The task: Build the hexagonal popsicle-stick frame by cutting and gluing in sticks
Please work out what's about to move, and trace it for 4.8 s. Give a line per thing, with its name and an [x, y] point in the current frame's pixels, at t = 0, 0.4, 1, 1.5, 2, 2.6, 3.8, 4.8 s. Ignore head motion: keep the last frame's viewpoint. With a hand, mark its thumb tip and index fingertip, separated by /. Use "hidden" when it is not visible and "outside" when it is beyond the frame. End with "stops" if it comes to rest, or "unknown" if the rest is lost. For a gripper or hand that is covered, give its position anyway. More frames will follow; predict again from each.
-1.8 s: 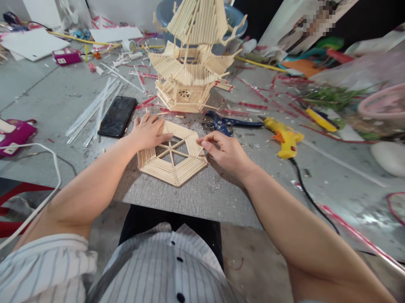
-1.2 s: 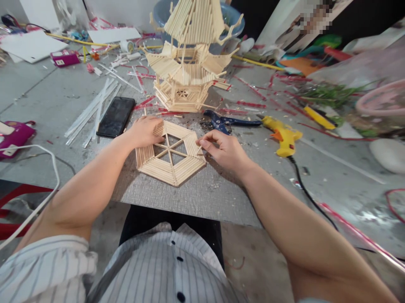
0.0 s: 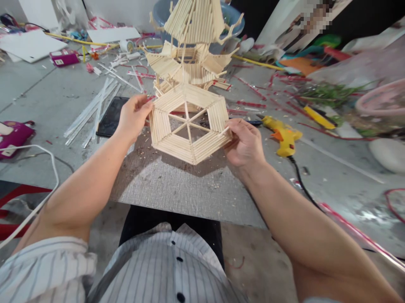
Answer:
hexagonal wooden stick frame: [189, 123] [187, 127] [187, 126] [183, 135] [181, 138] [181, 142] [180, 146] [176, 148]
short wooden stick piece: [223, 130] hidden hidden hidden hidden hidden hidden [204, 149]
left hand: [152, 103]/[151, 98] [159, 117]/[164, 111] [162, 112]/[167, 102] [164, 125]/[171, 113] [161, 123]/[164, 123] [164, 129]/[160, 126] [156, 120]/[149, 131] [150, 118]/[154, 118]
right hand: [226, 123]/[228, 127] [217, 127]/[219, 131] [218, 126]/[218, 130] [212, 131]/[214, 134] [208, 135]/[210, 137] [207, 137]/[210, 139] [205, 139]/[206, 140] [202, 140]/[204, 142]

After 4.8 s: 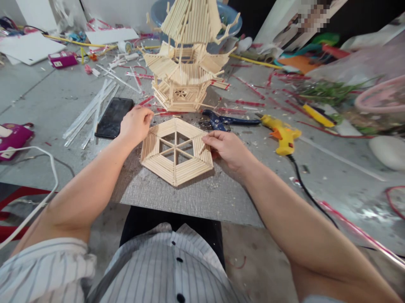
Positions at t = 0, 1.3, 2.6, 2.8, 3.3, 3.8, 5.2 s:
short wooden stick piece: [203, 149] [203, 149] [189, 154] [189, 156] [188, 156] [187, 157] hidden
left hand: [149, 118]/[153, 118] [166, 133]/[164, 130] [184, 157]/[181, 160] [182, 160]/[179, 163] stops
right hand: [201, 140]/[203, 142] [204, 138]/[205, 142] [190, 154]/[189, 154] [191, 154]/[190, 155] [192, 154]/[190, 158] [192, 157]/[187, 159] [195, 151]/[193, 153]

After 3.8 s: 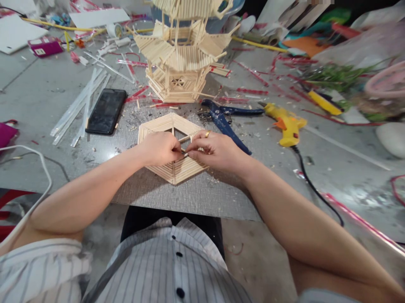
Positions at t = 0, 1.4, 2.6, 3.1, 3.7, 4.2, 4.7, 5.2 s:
left hand: [181, 156]/[177, 159] [180, 159]/[176, 162] [180, 159]/[175, 162] [181, 159]/[176, 161] [180, 159]/[176, 161] [172, 140]/[167, 144] [163, 133]/[160, 137] [160, 134]/[157, 137]
right hand: [190, 152]/[186, 154] [193, 145]/[192, 148] [195, 150]/[191, 152] [195, 146]/[193, 149] [195, 146]/[193, 150] [197, 143]/[193, 145] [192, 147]/[194, 141] [195, 143]/[195, 138]

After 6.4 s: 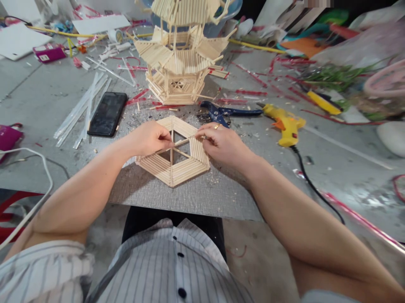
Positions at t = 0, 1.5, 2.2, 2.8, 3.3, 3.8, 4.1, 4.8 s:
hexagonal wooden stick frame: [172, 146] [164, 139] [163, 139] [161, 140] [162, 143] [161, 146] [161, 147] [160, 151]
left hand: [171, 146]/[166, 150] [165, 148]/[164, 151] [163, 149]/[161, 152] [171, 144]/[165, 149] [170, 142]/[164, 147] [174, 147]/[170, 153] [174, 147]/[170, 152] [168, 151]/[165, 156]
right hand: [205, 140]/[193, 141] [190, 150]/[186, 139] [191, 151]/[186, 140] [191, 159]/[188, 150] [189, 167]/[191, 166] [187, 166]/[186, 163] [189, 162]/[183, 141] [183, 177]/[182, 146]

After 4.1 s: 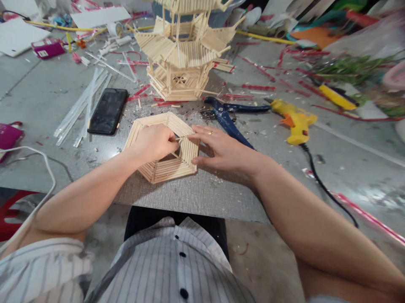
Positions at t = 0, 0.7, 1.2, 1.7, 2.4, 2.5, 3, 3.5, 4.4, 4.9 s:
left hand: [176, 145]/[172, 151] [170, 150]/[166, 154] [174, 153]/[171, 157] [173, 153]/[171, 157] [174, 155]/[172, 158] [174, 155]/[171, 158] [174, 153]/[171, 157] [173, 137]/[169, 144] [175, 145]/[171, 149] [175, 154]/[172, 158]
right hand: [192, 161]/[186, 139] [185, 176]/[184, 144] [178, 180]/[177, 140] [177, 179]/[178, 140] [177, 179]/[178, 141] [177, 179]/[178, 141] [179, 178]/[178, 141] [188, 167]/[189, 148] [181, 187]/[179, 180] [191, 181]/[181, 151]

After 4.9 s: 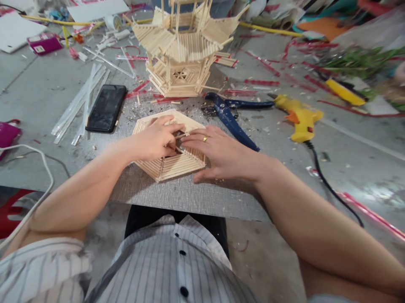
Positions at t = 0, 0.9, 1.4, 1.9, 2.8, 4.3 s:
hexagonal wooden stick frame: [168, 143] [171, 142] [171, 141] [183, 119] [186, 117] [169, 144]
left hand: [174, 152]/[172, 156] [172, 145]/[172, 150] [154, 91]/[155, 94] unknown
right hand: [191, 179]/[181, 149] [188, 175]/[183, 154] [188, 174]/[181, 153] [205, 148]/[202, 132] [202, 144]/[204, 129] [191, 157]/[191, 150]

